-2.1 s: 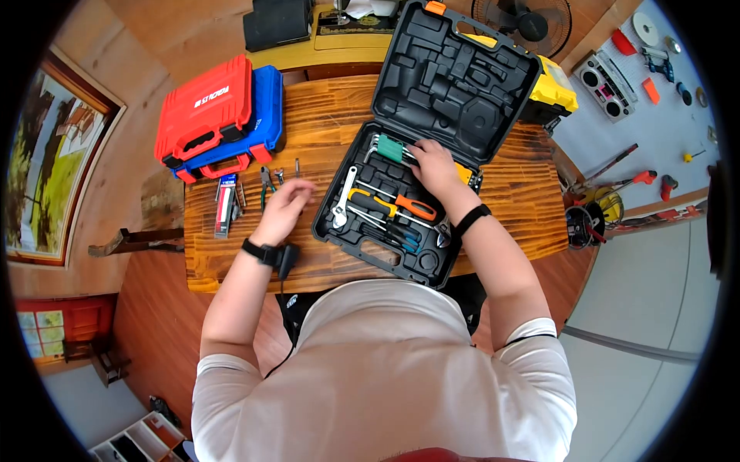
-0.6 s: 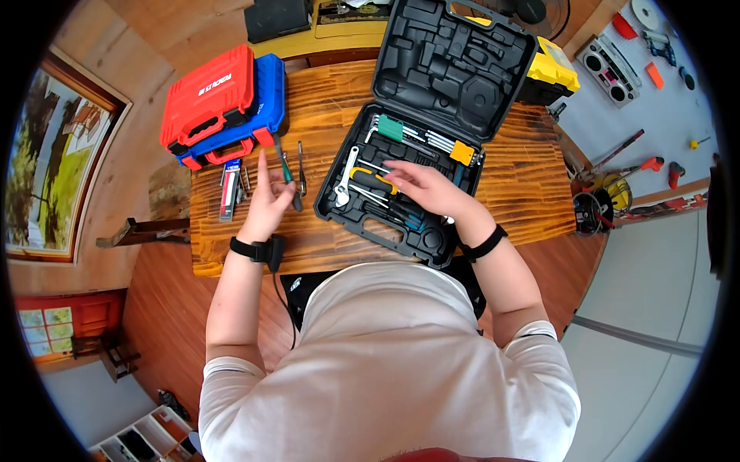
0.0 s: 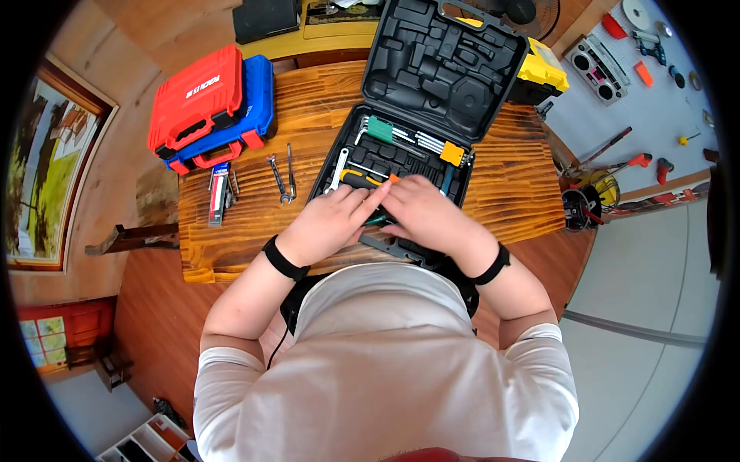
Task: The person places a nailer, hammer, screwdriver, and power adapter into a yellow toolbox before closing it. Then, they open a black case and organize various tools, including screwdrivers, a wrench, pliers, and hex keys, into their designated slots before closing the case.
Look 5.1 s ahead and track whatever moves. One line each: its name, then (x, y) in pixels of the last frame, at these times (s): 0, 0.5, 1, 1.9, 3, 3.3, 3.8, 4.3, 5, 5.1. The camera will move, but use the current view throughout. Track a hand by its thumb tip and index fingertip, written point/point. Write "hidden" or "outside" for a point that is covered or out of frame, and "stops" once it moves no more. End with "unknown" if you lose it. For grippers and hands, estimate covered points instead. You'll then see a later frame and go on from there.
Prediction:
green-handled pliers: (376, 216) hidden hidden hidden (413, 162) stops
shiny silver wrench: (277, 179) (277, 179) (277, 179) (273, 171) (286, 181) (403, 184) (451, 208) (443, 216) hidden hidden
slim dark steel wrench: (290, 171) (290, 171) (290, 171) (290, 171) (290, 171) (290, 171) (290, 171) (287, 158) (396, 191) (405, 196)
left hand: (356, 226)/(386, 181) (333, 217)/(341, 184) (298, 214)/(298, 197) (293, 192)/(276, 168) (281, 195)/(280, 203) (379, 202)/(378, 201) (311, 215)/(311, 213) (291, 170)/(279, 167) (381, 215)/(370, 210) (372, 218)/(360, 215)
right hand: (388, 225)/(381, 194) (397, 168)/(405, 150) (395, 162)/(407, 149) (398, 165)/(409, 159) (450, 165)/(446, 162) (401, 182)/(383, 174) (451, 189)/(458, 183) (454, 186)/(461, 177) (414, 170)/(411, 175) (420, 175)/(418, 181)

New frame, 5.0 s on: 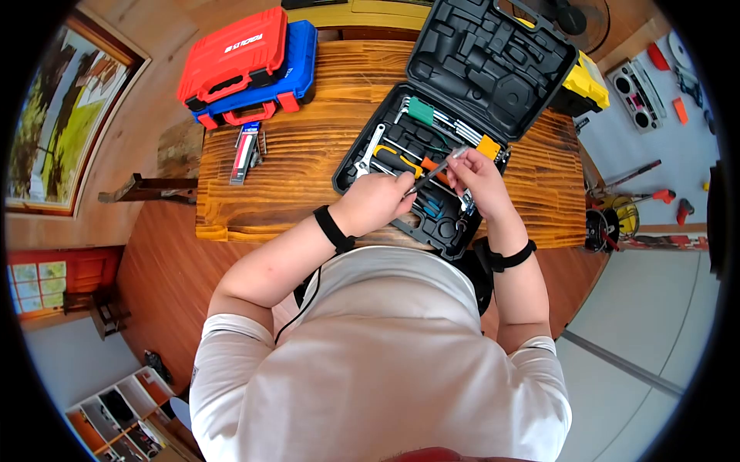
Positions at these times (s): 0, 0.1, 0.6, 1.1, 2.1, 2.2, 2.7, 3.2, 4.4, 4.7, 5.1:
slim dark steel wrench: (435, 172) (443, 179) (473, 205) hidden hidden hidden hidden hidden (466, 214) stops
red, white and blue blade pack: (244, 154) (244, 154) (246, 145) (389, 184) (438, 144) (439, 145) (441, 146) (444, 149) (450, 151) stops
bunch of loose hex keys and small metal parts: (260, 148) (260, 148) (260, 148) (260, 148) (257, 149) (256, 139) (263, 141) (279, 150) (333, 121) (331, 129) (404, 152)
left hand: (412, 196)/(402, 189) (402, 197)/(390, 192) (245, 165)/(234, 159) (344, 183)/(359, 166) (259, 129)/(239, 128) (272, 136)/(242, 131) (266, 147)/(258, 141) (278, 152)/(278, 137) (322, 120)/(331, 116) (326, 125)/(326, 123) (409, 167)/(408, 162)
right hand: (452, 156)/(448, 160) (458, 161)/(454, 168) (481, 179)/(482, 188) (427, 199)/(431, 144) (441, 181)/(438, 159) (441, 182)/(439, 162) (440, 185)/(436, 168) (449, 188)/(445, 172) (472, 191)/(469, 174) (479, 190)/(477, 174) (483, 189)/(482, 172)

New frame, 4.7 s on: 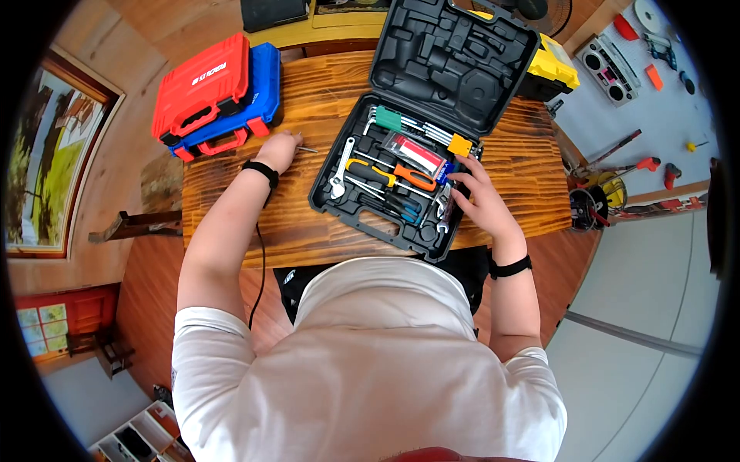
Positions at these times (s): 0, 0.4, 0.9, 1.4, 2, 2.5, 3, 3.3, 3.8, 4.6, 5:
black tool case: (424, 118) (424, 118) (424, 118) (424, 118) (424, 118) (425, 125) (427, 122) (426, 117) (429, 105) (408, 105) (408, 111)
bunch of loose hex keys and small metal parts: (302, 148) (373, 164) (449, 211) (452, 220) (436, 215) stops
left hand: (298, 144)/(298, 142) (380, 176)/(379, 172) (438, 222)/(446, 215) (439, 221)/(443, 212) (367, 194)/(373, 192) (321, 173)/(314, 149) (343, 203)/(318, 154) (332, 222)/(313, 168) (340, 200)/(319, 153) (321, 124)/(313, 102) (336, 84)/(346, 74)
right hand: (454, 190)/(450, 174) (458, 188)/(455, 172) (468, 195)/(466, 180) (465, 193)/(462, 179) (450, 227)/(454, 225) (460, 201)/(482, 175) (534, 99)/(519, 104) (544, 78)/(508, 74) (546, 72)/(520, 64) (507, 98)/(495, 93) (498, 115)/(489, 110)

